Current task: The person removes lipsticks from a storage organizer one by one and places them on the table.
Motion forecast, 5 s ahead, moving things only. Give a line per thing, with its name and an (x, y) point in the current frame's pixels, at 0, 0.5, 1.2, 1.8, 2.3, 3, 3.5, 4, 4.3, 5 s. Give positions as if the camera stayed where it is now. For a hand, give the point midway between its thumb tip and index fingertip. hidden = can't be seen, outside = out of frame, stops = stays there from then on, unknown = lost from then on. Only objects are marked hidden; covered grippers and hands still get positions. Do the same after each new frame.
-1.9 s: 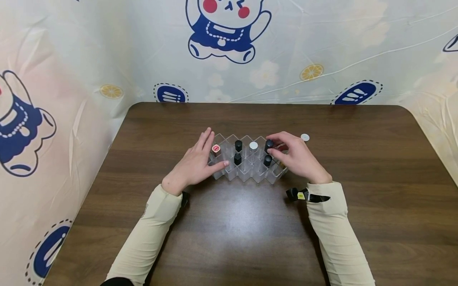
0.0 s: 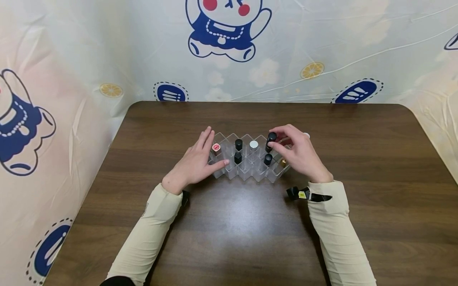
black lipstick tube: (270, 141) (272, 140) (278, 138) (284, 138) (291, 137) (299, 135) (304, 134) (310, 133) (314, 133) (320, 133)
right hand: (263, 140) (265, 138) (272, 135) (279, 134) (286, 132) (295, 129) (300, 127) (307, 126) (311, 125) (317, 126)

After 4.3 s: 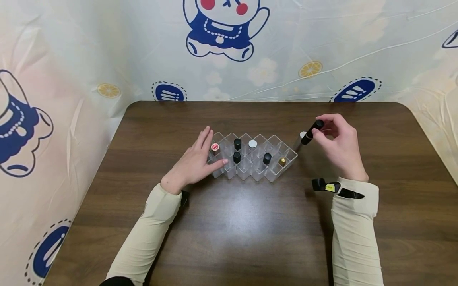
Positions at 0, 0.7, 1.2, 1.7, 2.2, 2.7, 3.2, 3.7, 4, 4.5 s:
black lipstick tube: (313, 132) (318, 132) (321, 132) (324, 132) (326, 133) (329, 133) (329, 134) (327, 136) stops
right hand: (309, 124) (316, 125) (319, 125) (322, 125) (323, 127) (326, 127) (325, 128) (323, 131) stops

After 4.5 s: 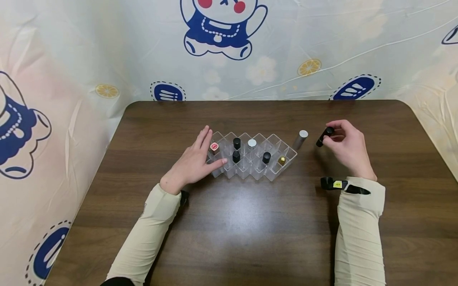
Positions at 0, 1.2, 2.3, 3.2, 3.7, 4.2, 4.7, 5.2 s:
right hand: (320, 131) (318, 133) (318, 133) (317, 134) (317, 134) (317, 132) (321, 126) (306, 128)

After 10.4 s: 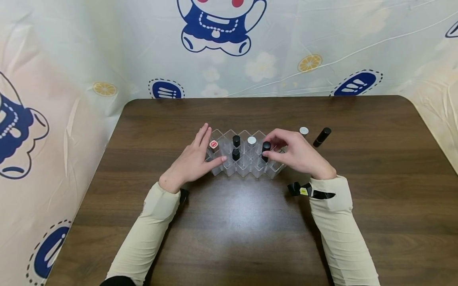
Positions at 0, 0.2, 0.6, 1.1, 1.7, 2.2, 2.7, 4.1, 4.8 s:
black lipstick tube: (266, 151) (266, 151) (267, 150) (268, 149) (271, 146) (273, 144) (276, 140) (291, 133) (302, 130)
right hand: (258, 151) (259, 151) (260, 149) (261, 146) (263, 143) (264, 142) (268, 138) (285, 129) (297, 125)

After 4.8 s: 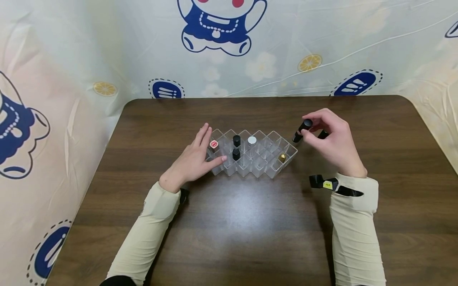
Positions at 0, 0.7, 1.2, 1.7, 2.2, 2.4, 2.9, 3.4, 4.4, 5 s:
black lipstick tube: (303, 130) (312, 129) (321, 129) (330, 128) (336, 129) (339, 129) (342, 130) (345, 130) (345, 132) (346, 134)
right hand: (297, 126) (306, 124) (315, 124) (325, 123) (332, 123) (336, 123) (339, 124) (342, 125) (344, 127) (343, 129)

